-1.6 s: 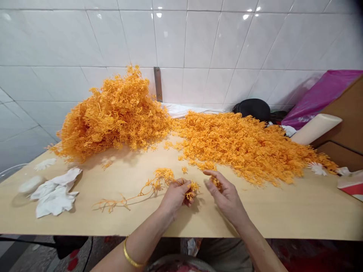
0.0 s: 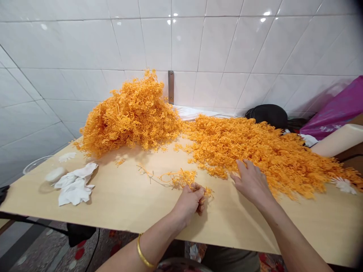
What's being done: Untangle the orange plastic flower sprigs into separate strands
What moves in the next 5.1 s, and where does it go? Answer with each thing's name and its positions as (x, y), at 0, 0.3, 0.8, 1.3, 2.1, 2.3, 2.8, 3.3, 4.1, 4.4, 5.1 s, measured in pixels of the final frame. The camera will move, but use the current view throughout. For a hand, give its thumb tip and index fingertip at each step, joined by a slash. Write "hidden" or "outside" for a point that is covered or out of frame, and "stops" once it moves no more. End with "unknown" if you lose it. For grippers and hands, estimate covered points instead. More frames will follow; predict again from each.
thin orange plastic flower sprig: (179, 180) (180, 183) (183, 179) (191, 184) (191, 185) (193, 183) (185, 176) (173, 177) (165, 179) (169, 173) (171, 179)
left hand: (208, 188)/(201, 193) (212, 192)/(208, 196) (196, 178)/(198, 185) (202, 189)/(199, 195) (196, 182)/(192, 188) (197, 182)/(194, 189) (204, 174)/(197, 179) (192, 174)/(184, 179) (165, 174)/(157, 185) (167, 182)/(159, 191) (177, 188)/(178, 198)
right hand: (234, 170)/(236, 163) (205, 179)/(200, 175) (200, 187)/(193, 177) (204, 174)/(202, 180) (200, 185)/(199, 176) (198, 185)/(196, 187) (210, 163)/(217, 176) (241, 153)/(245, 163) (189, 177)/(188, 166) (183, 172)/(179, 172) (192, 193)/(181, 186)

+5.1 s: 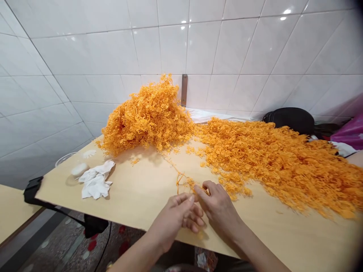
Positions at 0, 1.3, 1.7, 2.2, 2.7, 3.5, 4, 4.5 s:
thin orange plastic flower sprig: (184, 181) (182, 189) (188, 187) (186, 189) (179, 180) (200, 186) (181, 172) (203, 165)
left hand: (193, 192)/(194, 202) (176, 180)/(175, 188) (179, 176)/(180, 177) (176, 176)/(177, 179) (173, 171)/(169, 176) (197, 169)/(203, 177) (181, 161)/(182, 164) (202, 149)/(209, 155)
right hand: (205, 197)/(194, 189) (196, 161)/(199, 164) (204, 168)/(203, 172) (202, 200)/(196, 197) (211, 184)/(210, 188) (215, 197)/(210, 202) (213, 213)/(212, 224) (221, 173)/(219, 177)

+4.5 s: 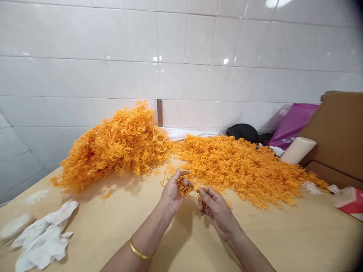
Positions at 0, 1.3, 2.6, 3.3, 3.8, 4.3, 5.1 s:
thin orange plastic flower sprig: (184, 185) (174, 176) (186, 186) (180, 180) (181, 178) (185, 176) (180, 175)
left hand: (181, 169)/(188, 174) (173, 165)/(174, 167) (186, 173)/(187, 172) (175, 168)/(178, 168) (176, 167)/(178, 165) (184, 169)/(185, 171) (176, 167)/(176, 168)
right hand: (200, 191)/(199, 194) (187, 185)/(184, 184) (188, 180)/(181, 179) (198, 169)/(199, 172) (181, 185)/(182, 183) (189, 177)/(191, 180) (187, 186)/(185, 189)

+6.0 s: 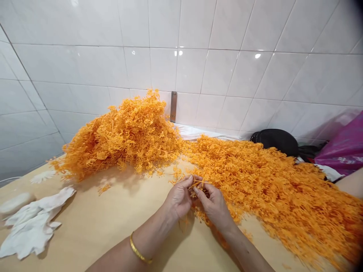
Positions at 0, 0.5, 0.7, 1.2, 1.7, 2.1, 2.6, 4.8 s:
thin orange plastic flower sprig: (196, 187) (190, 190) (183, 193) (175, 231) outside outside (204, 269) hidden
left hand: (193, 177)/(196, 178) (191, 178)/(192, 182) (194, 195)/(193, 201) (180, 244)/(167, 263) outside (140, 244)/(151, 233) outside unknown
right hand: (194, 189)/(191, 187) (206, 191)/(203, 195) (227, 192)/(218, 187) (243, 253)/(233, 235) (273, 266)/(261, 250) outside outside (131, 121)/(115, 113)

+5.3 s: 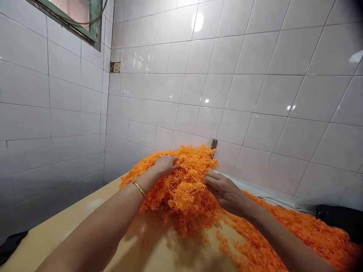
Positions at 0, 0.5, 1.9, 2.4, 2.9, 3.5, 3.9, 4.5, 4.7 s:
bushy orange plastic flower sprig: (190, 193) (197, 196) (231, 224) outside outside outside outside outside outside
left hand: (177, 168)/(177, 163) (175, 167)/(177, 165) (189, 175)/(188, 163) unknown
right hand: (207, 187)/(207, 196) (220, 190)/(209, 188) (248, 217)/(256, 234) (245, 263)/(241, 268) outside outside outside unknown

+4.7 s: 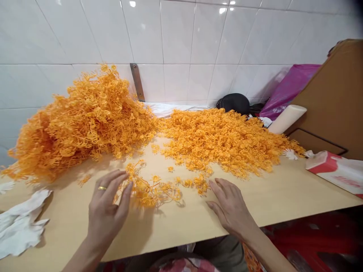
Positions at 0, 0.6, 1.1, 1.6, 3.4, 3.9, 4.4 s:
bushy orange plastic flower sprig: (152, 192) (144, 191) (165, 198) (173, 202) (159, 186) (161, 189) (166, 181)
left hand: (132, 188)/(136, 175) (129, 195)/(122, 178) (150, 196)/(145, 170) (150, 180)/(144, 177) (157, 147)/(154, 151) (158, 148)/(156, 150) (165, 145)/(161, 149)
right hand: (212, 201)/(209, 183) (180, 176)/(174, 165) (170, 146)/(170, 140) (169, 153)/(174, 155) unknown

